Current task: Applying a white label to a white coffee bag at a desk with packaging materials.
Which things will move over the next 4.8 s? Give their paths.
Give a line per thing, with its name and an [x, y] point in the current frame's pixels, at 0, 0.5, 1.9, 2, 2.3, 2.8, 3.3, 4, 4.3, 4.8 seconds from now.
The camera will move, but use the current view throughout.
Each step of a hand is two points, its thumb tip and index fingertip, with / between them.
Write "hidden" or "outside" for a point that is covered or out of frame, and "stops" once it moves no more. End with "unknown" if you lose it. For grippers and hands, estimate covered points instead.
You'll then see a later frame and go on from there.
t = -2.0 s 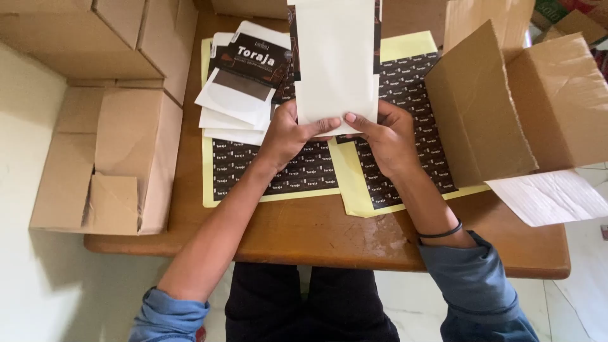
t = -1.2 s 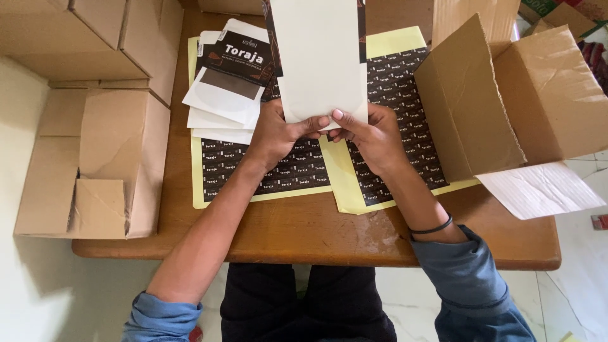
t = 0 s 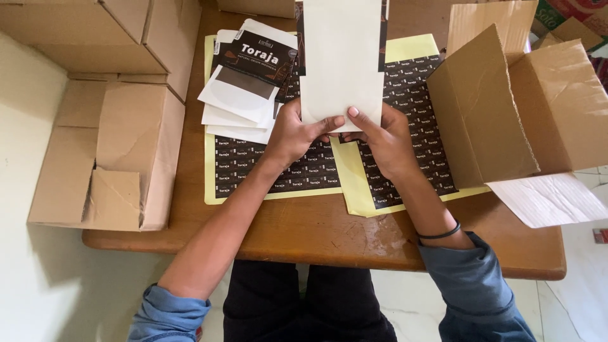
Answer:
white coffee pouch with dark label edges: [342, 55] [363, 50] [349, 54] [347, 55] [347, 56] [339, 63] [347, 65] [340, 67] [341, 68] [347, 69]
left hand: [345, 117]/[332, 109] [349, 115]/[340, 103] [339, 109]/[332, 106] [341, 108]/[332, 108] [338, 104]/[330, 107] [345, 108]/[334, 105] [351, 111]/[336, 109] [342, 115]/[330, 114] [334, 102]/[329, 112] [342, 108]/[333, 113]
right hand: [349, 108]/[348, 110] [367, 103]/[363, 102] [355, 107]/[352, 104] [355, 106]/[351, 103] [356, 106]/[351, 102] [350, 110]/[349, 106] [356, 105]/[360, 92] [350, 119]/[356, 102] [357, 107]/[357, 95] [354, 112]/[355, 98]

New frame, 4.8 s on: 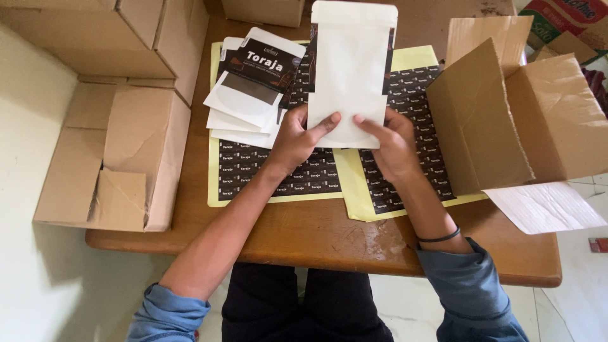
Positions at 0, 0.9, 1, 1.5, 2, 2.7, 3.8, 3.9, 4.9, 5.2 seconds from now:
white coffee pouch with dark label edges: [350, 78] [350, 88] [345, 89] [349, 96] [349, 99] [349, 107] [348, 129] [350, 130] [345, 133] [345, 138]
left hand: [344, 115]/[335, 120] [350, 120]/[342, 117] [354, 128]/[340, 120] [350, 120]/[343, 122] [352, 120]/[342, 130] [349, 126]/[340, 117] [346, 116]/[337, 124] [346, 114]/[339, 125] [335, 113]/[329, 126] [349, 122]/[335, 119]
right hand: [355, 119]/[357, 105] [356, 121]/[362, 108] [352, 125]/[359, 112] [356, 121]/[360, 111] [357, 120]/[359, 112] [351, 119]/[357, 112] [351, 120]/[356, 122] [356, 118]/[361, 123] [352, 122]/[358, 125] [350, 125]/[355, 120]

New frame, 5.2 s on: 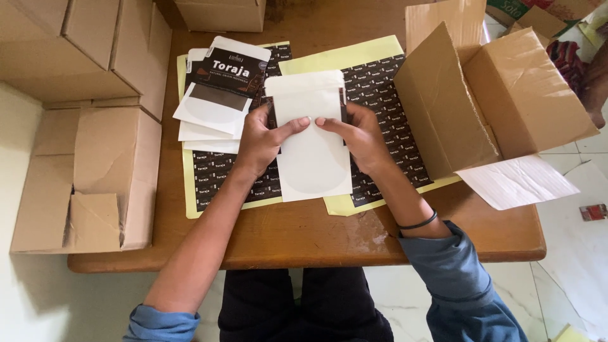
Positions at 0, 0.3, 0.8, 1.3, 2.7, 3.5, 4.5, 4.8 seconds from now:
white coffee pouch with dark label edges: [311, 136] [314, 141] [312, 145] [312, 157] [313, 160] [313, 154] [307, 143] [322, 117]
left hand: [312, 119]/[299, 118] [312, 117]/[302, 120] [306, 112]/[301, 120] [304, 109]/[300, 120] [307, 114]/[303, 117] [301, 110]/[296, 110] [288, 100]/[291, 102] [319, 136]/[314, 121]
right hand: [314, 122]/[319, 117] [317, 119]/[323, 114] [329, 110]/[329, 114] [318, 113]/[321, 114] [318, 114]/[322, 116] [325, 107]/[326, 111] [306, 135]/[307, 133] [320, 112]/[323, 110]

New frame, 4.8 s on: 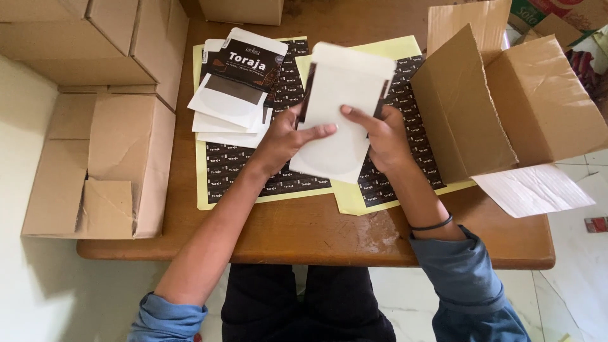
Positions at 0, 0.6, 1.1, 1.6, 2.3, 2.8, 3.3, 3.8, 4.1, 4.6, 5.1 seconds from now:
white coffee pouch with dark label edges: [342, 114] [348, 99] [321, 74] [330, 67] [326, 62] [324, 61] [327, 52] [321, 65] [331, 73] [330, 79] [332, 83]
left hand: [340, 133]/[333, 119] [339, 146]/[331, 127] [328, 121]/[312, 112] [331, 126]/[321, 117] [328, 122]/[319, 115] [326, 116]/[320, 111] [307, 97]/[317, 104] [320, 110]/[315, 107] [326, 116]/[323, 110] [323, 107]/[319, 104] [319, 104]/[318, 110]
right hand: [340, 109]/[342, 107] [350, 96]/[352, 98] [329, 135]/[329, 114] [335, 126]/[340, 108] [331, 126]/[336, 111] [334, 121]/[334, 115] [348, 104]/[342, 105] [343, 115]/[340, 106] [339, 118]/[341, 97] [344, 120]/[345, 99] [345, 117]/[343, 98]

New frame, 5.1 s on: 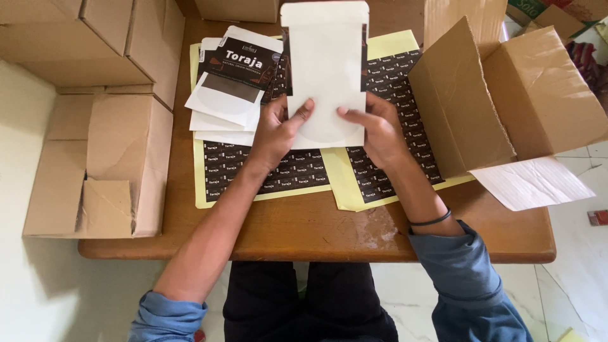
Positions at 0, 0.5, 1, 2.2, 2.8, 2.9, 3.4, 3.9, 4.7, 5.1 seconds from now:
white coffee pouch with dark label edges: [326, 77] [327, 81] [320, 91] [322, 109] [324, 117] [324, 122] [318, 132] [315, 143] [316, 147] [318, 147]
left hand: [313, 99]/[313, 105] [323, 114]/[314, 104] [322, 120]/[308, 103] [317, 103]/[297, 129] [321, 103]/[311, 107] [313, 100]/[306, 105] [310, 105]/[302, 98] [307, 102]/[298, 99] [311, 99]/[305, 102] [314, 97]/[306, 103]
right hand: [339, 111]/[337, 92] [335, 114]/[339, 100] [324, 121]/[329, 104] [326, 113]/[333, 99] [328, 108]/[337, 99] [329, 106]/[335, 100] [313, 113]/[329, 103] [326, 106]/[330, 106] [316, 102]/[324, 103] [315, 100]/[326, 104]

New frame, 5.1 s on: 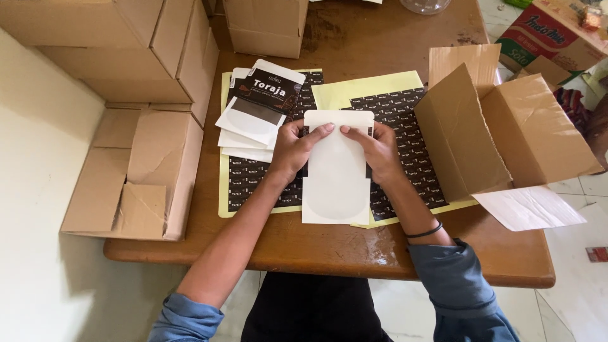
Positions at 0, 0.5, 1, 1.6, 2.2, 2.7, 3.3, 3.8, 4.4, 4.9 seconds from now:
white coffee pouch with dark label edges: [337, 167] [338, 168] [338, 165] [338, 163] [335, 164] [336, 167] [337, 168] [339, 168] [348, 157] [347, 156]
left hand: [337, 124]/[329, 129] [337, 125]/[328, 128] [325, 121]/[320, 125] [303, 112]/[318, 130] [308, 112]/[311, 142] [311, 115]/[315, 141] [326, 124]/[318, 143] [301, 105]/[318, 99] [229, 102]/[270, 129] [231, 101]/[296, 85]
right hand: [337, 127]/[346, 130] [339, 125]/[346, 129] [348, 122]/[354, 124] [360, 120]/[363, 126] [366, 115]/[358, 130] [367, 120]/[362, 138] [348, 123]/[350, 133] [348, 127]/[352, 129] [362, 120]/[368, 124] [362, 120]/[368, 126]

